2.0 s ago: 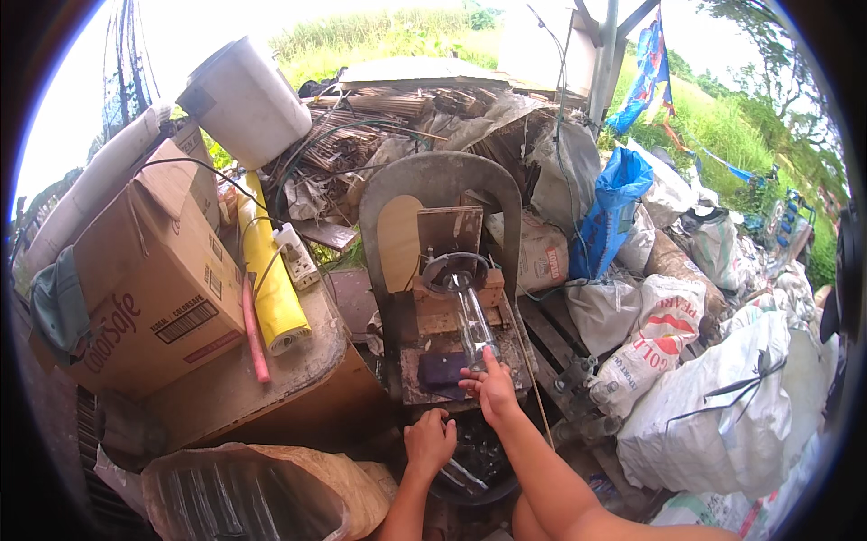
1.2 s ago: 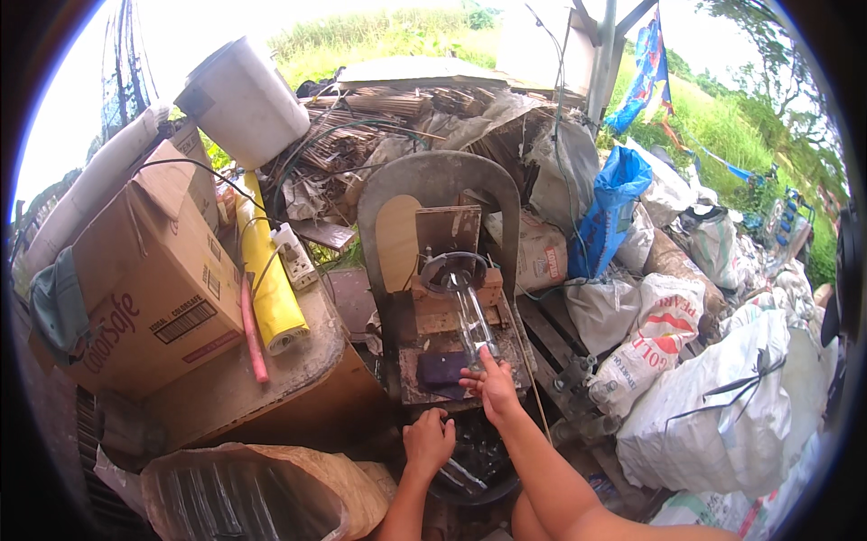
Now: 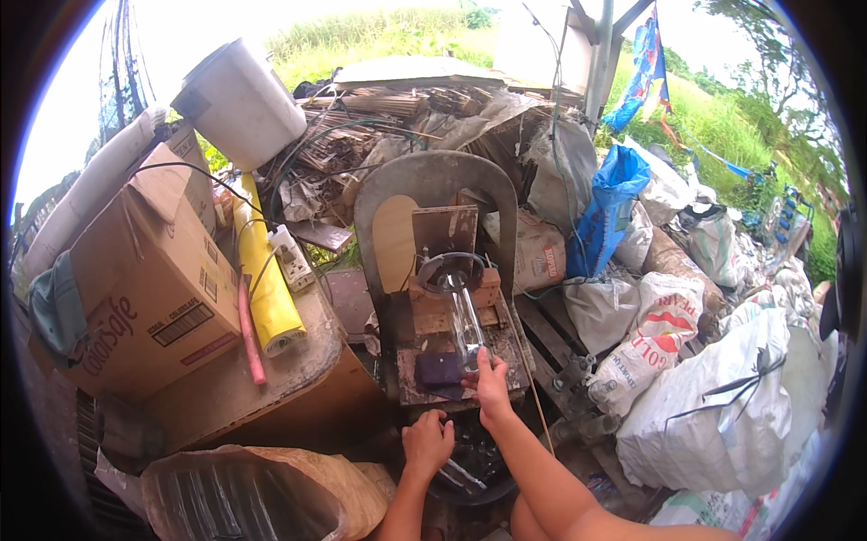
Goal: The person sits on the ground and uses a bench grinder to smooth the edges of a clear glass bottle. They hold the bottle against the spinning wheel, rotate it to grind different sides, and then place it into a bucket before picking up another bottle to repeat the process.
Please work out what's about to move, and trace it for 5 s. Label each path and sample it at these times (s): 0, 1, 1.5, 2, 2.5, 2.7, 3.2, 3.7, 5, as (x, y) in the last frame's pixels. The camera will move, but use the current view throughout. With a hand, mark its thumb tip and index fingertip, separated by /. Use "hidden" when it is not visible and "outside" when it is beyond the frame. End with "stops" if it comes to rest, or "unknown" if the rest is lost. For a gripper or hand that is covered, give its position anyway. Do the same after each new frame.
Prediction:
right hand: (480, 348)/(483, 355) (474, 350)/(488, 354) (494, 345)/(481, 354) (498, 345)/(472, 362) (473, 351)/(486, 358) (484, 347)/(474, 358) (467, 356)/(488, 356) (475, 351)/(486, 357) (468, 353)/(486, 355)

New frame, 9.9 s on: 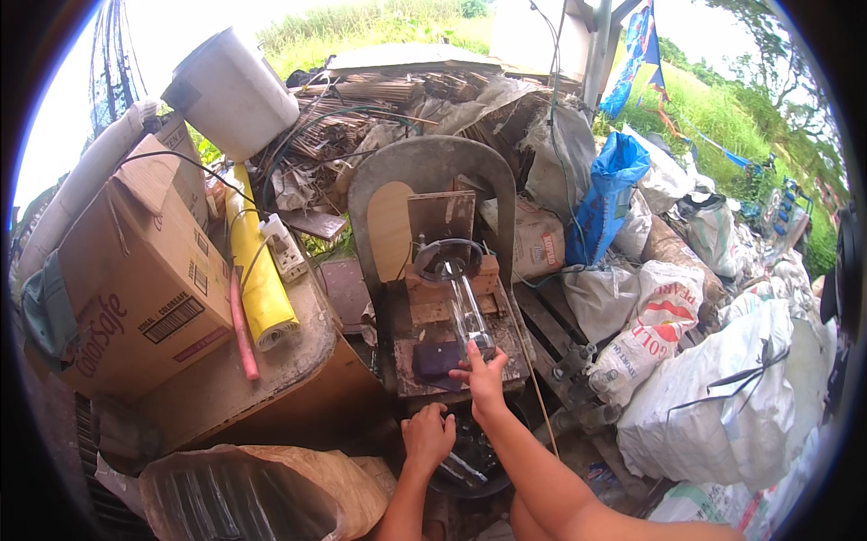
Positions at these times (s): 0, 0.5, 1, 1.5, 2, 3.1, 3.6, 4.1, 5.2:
right hand: (470, 341)/(485, 344) (475, 339)/(483, 348) (475, 339)/(476, 351) (490, 337)/(466, 348) (494, 336)/(467, 354) (499, 333)/(468, 352) (466, 341)/(484, 347) (479, 339)/(476, 355) (468, 344)/(490, 348)

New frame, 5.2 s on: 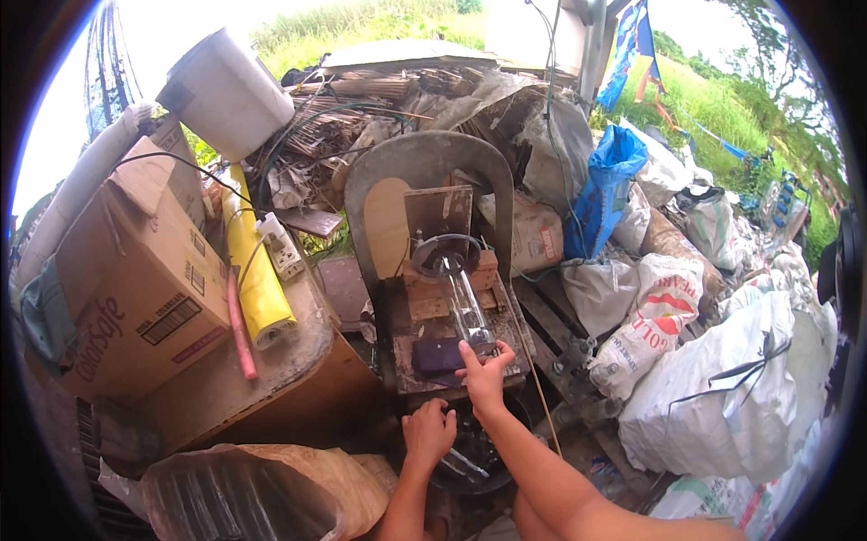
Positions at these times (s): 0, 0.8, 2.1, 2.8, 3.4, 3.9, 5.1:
right hand: (468, 340)/(489, 343) (473, 339)/(489, 346) (477, 335)/(487, 344) (477, 336)/(492, 343) (484, 332)/(481, 347) (465, 341)/(490, 340) (483, 332)/(485, 343)

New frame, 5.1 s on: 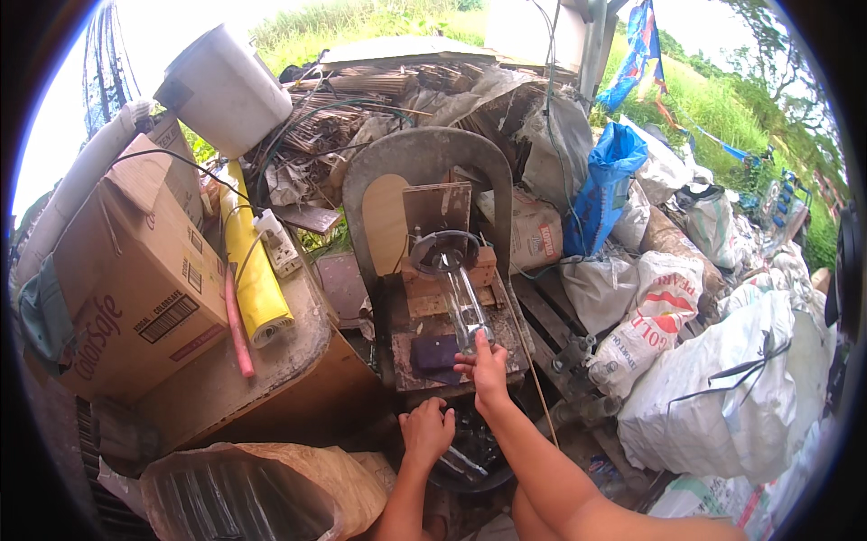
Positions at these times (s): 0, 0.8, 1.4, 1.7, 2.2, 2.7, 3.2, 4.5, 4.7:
right hand: (482, 329)/(484, 340) (476, 332)/(483, 341) (457, 342)/(485, 339) (475, 333)/(485, 340) (478, 332)/(489, 339) (480, 332)/(481, 342) (485, 330)/(485, 339) (461, 338)/(488, 338) (476, 330)/(485, 339)

